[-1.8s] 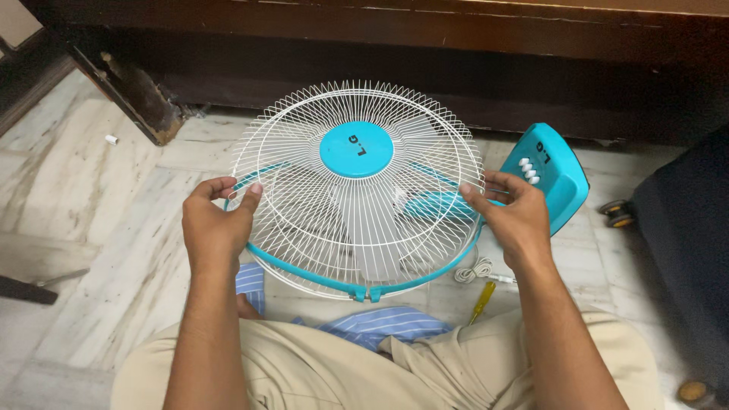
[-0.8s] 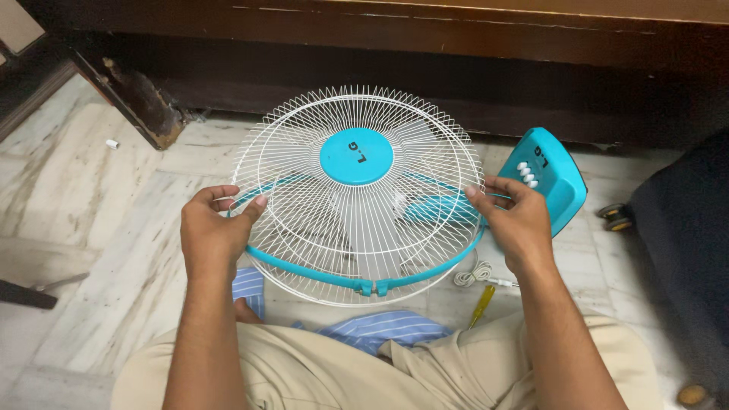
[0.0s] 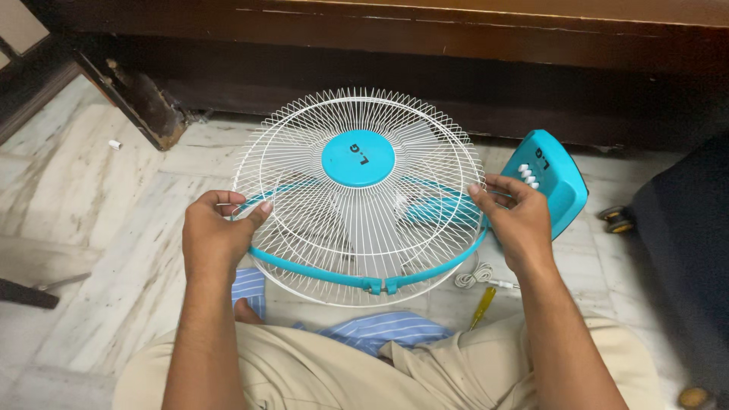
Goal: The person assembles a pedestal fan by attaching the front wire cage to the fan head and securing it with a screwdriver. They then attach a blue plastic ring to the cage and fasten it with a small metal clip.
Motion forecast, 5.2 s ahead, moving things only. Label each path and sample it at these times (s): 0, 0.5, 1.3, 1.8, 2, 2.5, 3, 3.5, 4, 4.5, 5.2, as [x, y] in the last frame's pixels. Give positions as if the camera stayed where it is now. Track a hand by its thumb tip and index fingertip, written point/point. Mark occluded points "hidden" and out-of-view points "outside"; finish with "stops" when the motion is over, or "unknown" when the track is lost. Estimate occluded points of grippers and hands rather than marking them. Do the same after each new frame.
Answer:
blue plastic cage ring: [359, 224] [359, 225] [361, 223] [361, 221] [360, 215] [359, 206] [358, 203] [358, 200] stops
left hand: [270, 208]/[242, 206] [268, 206]/[239, 208] [234, 202]/[222, 205] [233, 209]/[236, 214] [237, 217]/[231, 210] [235, 213]/[238, 207] [233, 214]/[229, 203] [234, 213]/[228, 200] [242, 209]/[235, 200] [249, 205]/[249, 200] [249, 200]/[237, 200]
right hand: [471, 190]/[485, 179] [471, 189]/[483, 180] [486, 196]/[475, 201] [485, 196]/[477, 189] [484, 193]/[476, 186] [483, 184]/[476, 174] [488, 181]/[482, 171] [490, 176]/[484, 170] [476, 174]/[482, 167] [470, 175]/[479, 169] [469, 174]/[478, 165]

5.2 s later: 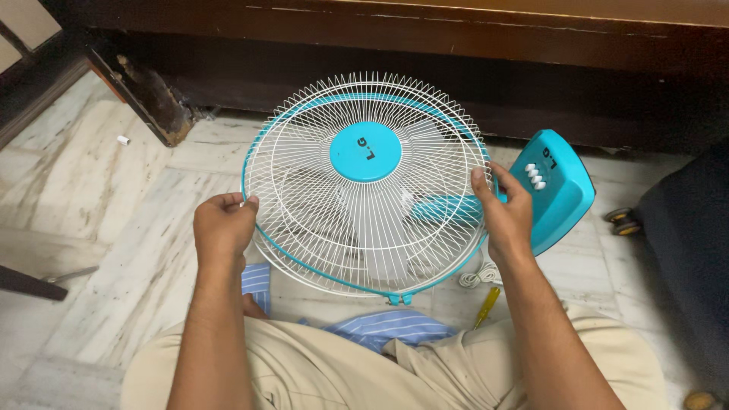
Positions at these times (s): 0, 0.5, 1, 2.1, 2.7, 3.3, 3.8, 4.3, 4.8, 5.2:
blue plastic cage ring: [368, 196] [369, 186] [367, 180] [365, 186] [365, 192] stops
left hand: [255, 198]/[244, 198] [255, 196]/[248, 196] [252, 181]/[246, 183] [240, 187]/[236, 194] [239, 197]/[229, 191] [234, 190]/[229, 188] [233, 179]/[239, 187] [231, 187]/[231, 191] [232, 189]/[231, 195] [230, 187]/[239, 202]
right hand: [474, 172]/[484, 163] [471, 173]/[486, 163] [473, 171]/[487, 160] [479, 172]/[485, 162] [494, 171]/[488, 162] [501, 172]/[494, 162] [493, 169]/[483, 167] stops

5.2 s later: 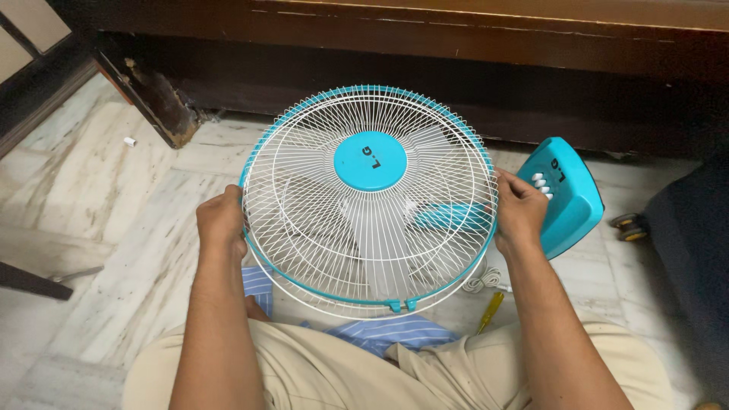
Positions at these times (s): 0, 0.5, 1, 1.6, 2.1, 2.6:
left hand: [237, 189]/[246, 204] [240, 186]/[246, 191] [235, 186]/[244, 179] [241, 190]/[241, 181] [242, 183]/[246, 197] [232, 178]/[232, 193]
right hand: [497, 175]/[491, 170] [497, 175]/[491, 169] [497, 177]/[491, 167] [500, 180]/[490, 174] [509, 173]/[492, 173] [521, 174]/[505, 179]

